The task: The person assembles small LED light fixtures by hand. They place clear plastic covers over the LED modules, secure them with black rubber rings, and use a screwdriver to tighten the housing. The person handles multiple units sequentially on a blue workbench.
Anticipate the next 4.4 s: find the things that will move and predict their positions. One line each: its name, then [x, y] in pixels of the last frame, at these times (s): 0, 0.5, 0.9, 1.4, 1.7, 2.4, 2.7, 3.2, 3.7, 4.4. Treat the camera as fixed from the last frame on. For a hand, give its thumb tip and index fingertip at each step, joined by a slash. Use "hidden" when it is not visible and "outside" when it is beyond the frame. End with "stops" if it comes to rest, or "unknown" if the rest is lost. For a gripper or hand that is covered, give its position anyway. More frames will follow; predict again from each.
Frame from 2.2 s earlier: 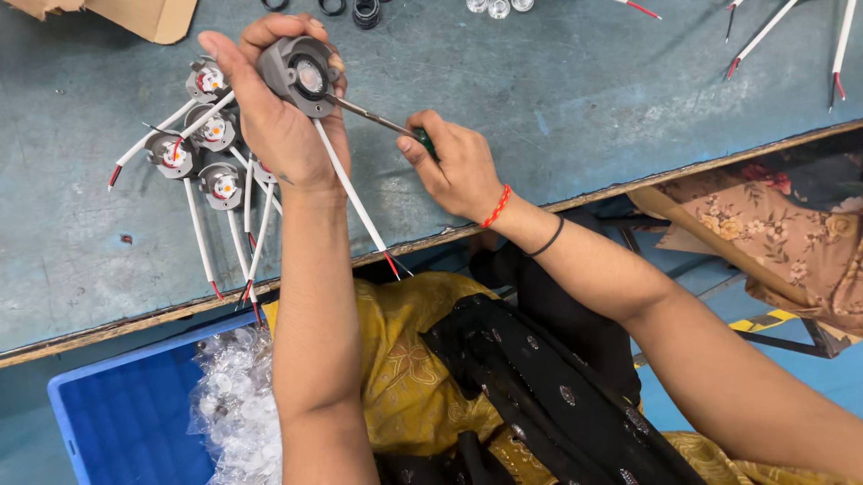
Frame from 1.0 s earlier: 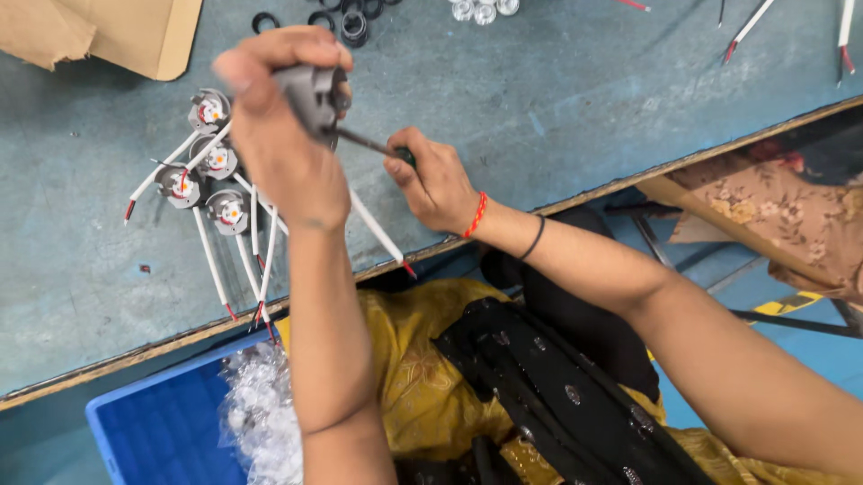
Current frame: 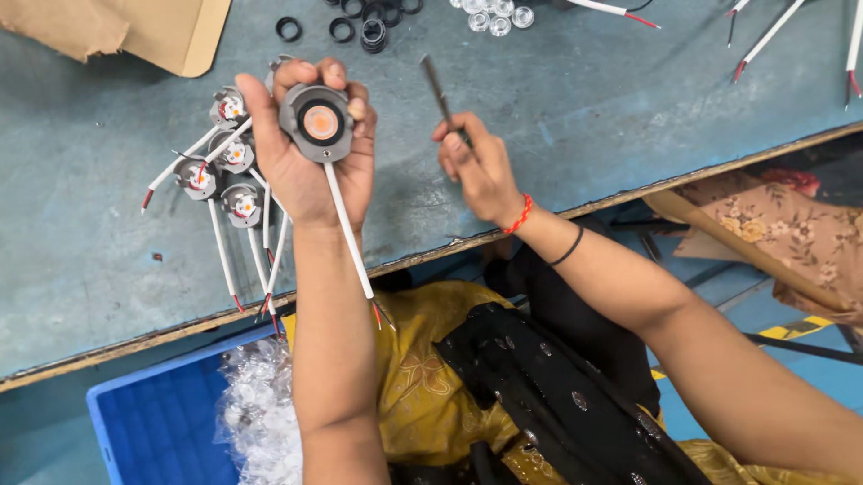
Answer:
gray LED housing with lens, ring and cable: [318, 123] [332, 118] [356, 146] [350, 147] [352, 145] [358, 135] [435, 130] [669, 35] [713, 30] [713, 30]
green-handled screwdriver: [449, 119] [466, 103] [468, 106] [470, 104] [467, 104] [469, 106] [459, 124] [710, 41] [604, 117] [607, 97]
gray LED housing with white cable: hidden [278, 137] [278, 137] [278, 137] [278, 137] [278, 137] [278, 137] [278, 137] [278, 137] [342, 113]
left hand: [239, 87]/[313, 92] [255, 85]/[327, 81] [274, 112]/[363, 118] [271, 113]/[354, 114] [317, 106]/[357, 108] [310, 102]/[358, 104] [393, 104]/[428, 102] [346, 83]/[371, 71] [144, 111]/[160, 90] [358, 144]/[345, 123]
right hand: [451, 137]/[441, 140] [467, 119]/[448, 124] [469, 119]/[448, 126] [469, 119]/[450, 125] [468, 118]/[448, 124] [470, 117]/[448, 125] [438, 134]/[439, 126] [668, 53]/[710, 31] [608, 137]/[605, 104] [474, 71]/[474, 59]

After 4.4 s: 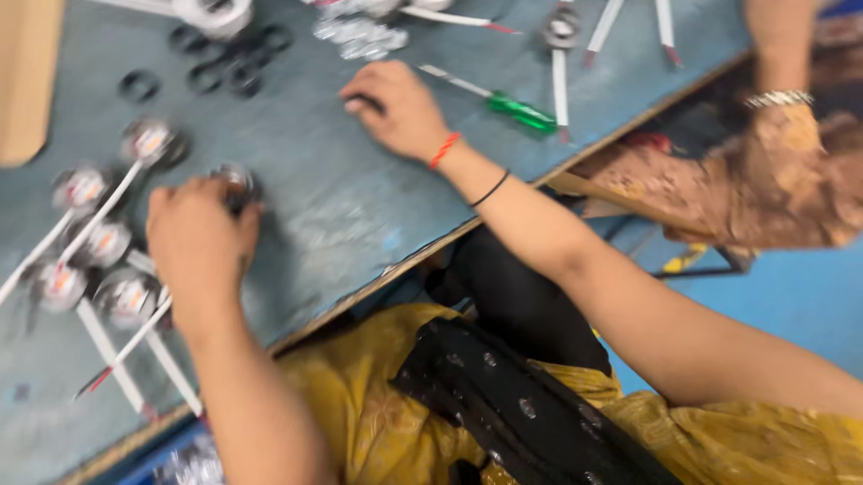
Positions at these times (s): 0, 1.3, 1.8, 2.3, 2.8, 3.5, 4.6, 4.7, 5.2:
gray LED housing with white cable: [232, 187] [313, 202] [314, 206] [315, 201] [312, 203] [321, 199] [314, 193] [310, 190] [322, 188]
clear plastic lens: hidden [359, 89] [344, 106] [346, 106] [342, 107] [352, 108] [330, 119] [326, 118] [322, 133]
left hand: [260, 212]/[237, 194] [296, 222]/[265, 181] [330, 228]/[304, 187] [327, 230]/[301, 189] [324, 233]/[298, 191] [329, 229]/[300, 177] [327, 219]/[290, 167] [325, 218]/[288, 169] [323, 222]/[293, 183]
right hand: [356, 108]/[352, 97] [367, 88]/[354, 80] [349, 116]/[340, 94] [346, 120]/[338, 99] [342, 120]/[334, 100] [348, 123]/[351, 97] [336, 122]/[329, 103] [335, 120]/[328, 103] [332, 129]/[326, 116]

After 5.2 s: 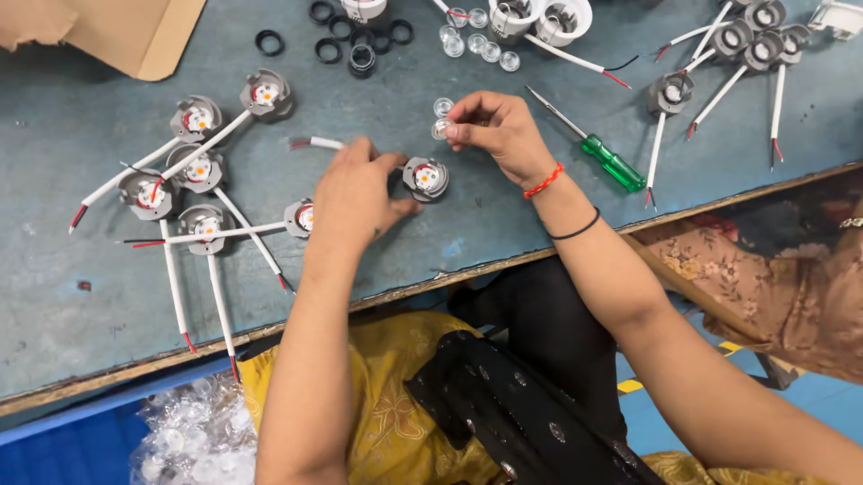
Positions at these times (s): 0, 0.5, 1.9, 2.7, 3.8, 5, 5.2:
gray LED housing with white cable: [426, 178] [450, 187] [409, 161] [410, 161] [433, 183] [422, 171] [423, 169]
clear plastic lens: [442, 129] [457, 97] [407, 161] [410, 162] [435, 183] [423, 171] [425, 169]
black rubber ring: hidden hidden hidden hidden [436, 68] [443, 144] [444, 140]
left hand: [414, 209]/[402, 164] [435, 187]/[408, 138] [411, 191]/[398, 132] [415, 192]/[400, 131] [432, 211]/[430, 159] [424, 203]/[421, 148] [425, 202]/[421, 146]
right hand: [453, 129]/[451, 116] [466, 100]/[464, 84] [426, 174]/[409, 166] [435, 170]/[407, 155] [450, 78]/[453, 74] [458, 162]/[457, 124] [450, 156]/[448, 127]

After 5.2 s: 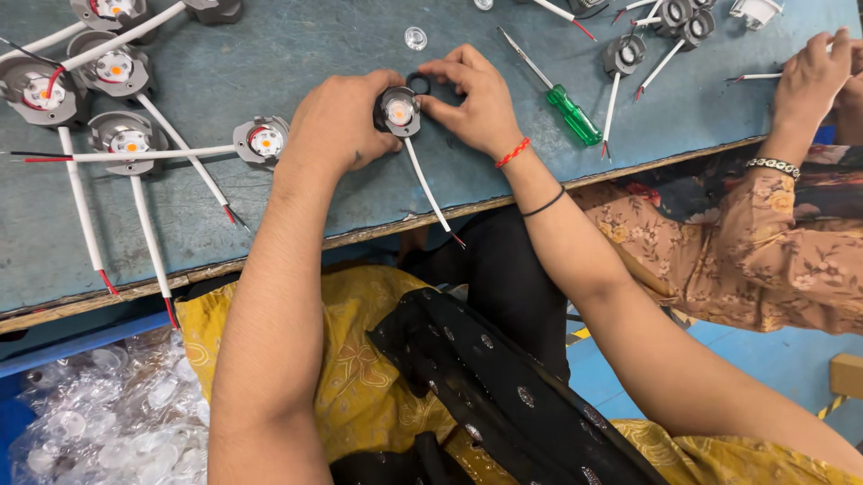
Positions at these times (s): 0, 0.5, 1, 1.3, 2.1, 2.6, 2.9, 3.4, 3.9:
black rubber ring: [418, 85] [411, 105] [398, 108] [399, 109] [399, 112] [400, 109] [402, 102] [402, 108] [403, 100]
left hand: [396, 149]/[397, 85] [391, 150]/[389, 47] [393, 145]/[390, 45] [397, 144]/[391, 51] [396, 148]/[390, 56] [395, 147]/[388, 65] stops
right hand: [422, 104]/[425, 70] [415, 126]/[421, 90] [412, 123]/[407, 100] [411, 129]/[401, 99] [420, 122]/[397, 98] [417, 122]/[404, 95] [409, 121]/[416, 93] [418, 120]/[398, 98] [422, 115]/[417, 92]

